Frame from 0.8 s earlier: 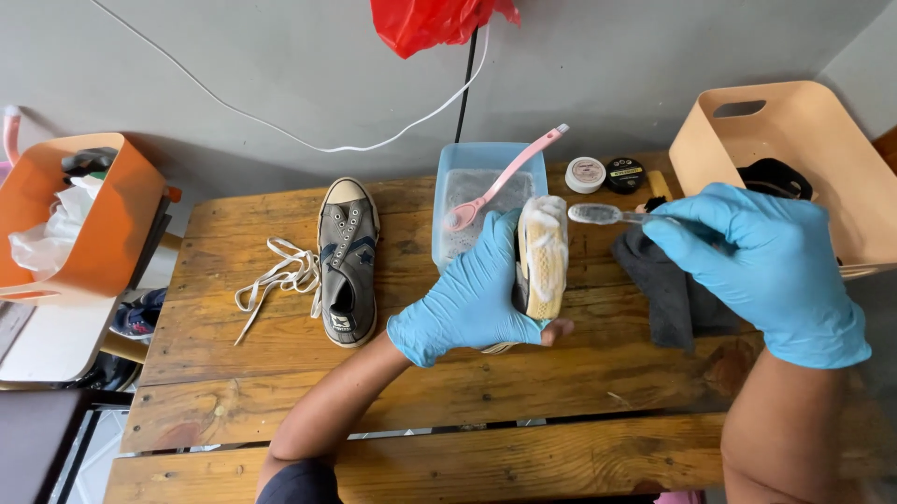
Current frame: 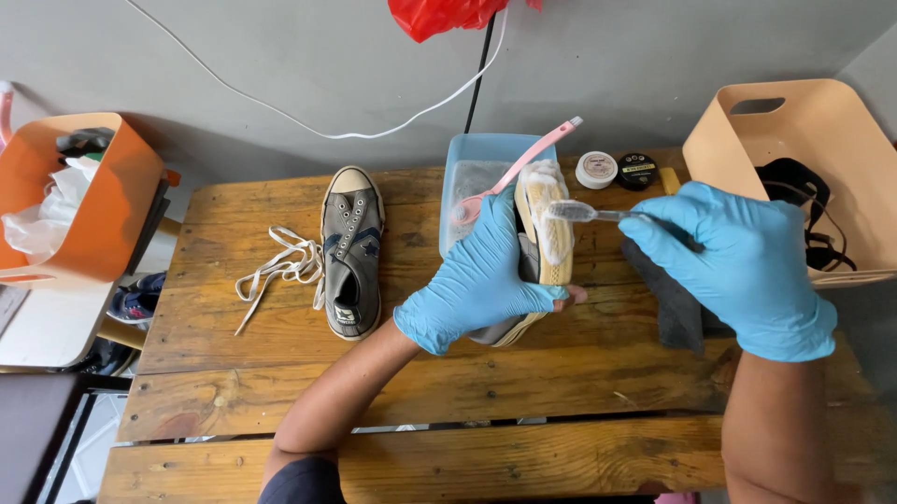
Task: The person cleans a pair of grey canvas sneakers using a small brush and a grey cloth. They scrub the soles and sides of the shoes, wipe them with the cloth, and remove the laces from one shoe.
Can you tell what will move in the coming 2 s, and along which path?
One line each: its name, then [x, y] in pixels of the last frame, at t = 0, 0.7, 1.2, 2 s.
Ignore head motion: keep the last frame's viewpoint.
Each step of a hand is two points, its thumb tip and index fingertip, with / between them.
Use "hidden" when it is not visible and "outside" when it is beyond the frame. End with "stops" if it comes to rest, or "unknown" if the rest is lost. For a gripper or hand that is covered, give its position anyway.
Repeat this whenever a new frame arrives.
grey canvas sneaker: [541, 238] [568, 248] [573, 278] [565, 263]
small grey toothbrush: [617, 216] [622, 263] [640, 255] [630, 248]
left hand: [580, 299]/[534, 182] [608, 318]/[547, 200] [597, 358]/[574, 228] [589, 340]/[556, 207]
right hand: [621, 237]/[631, 229] [639, 240]/[660, 243] [663, 248]/[677, 252] [638, 237]/[640, 240]

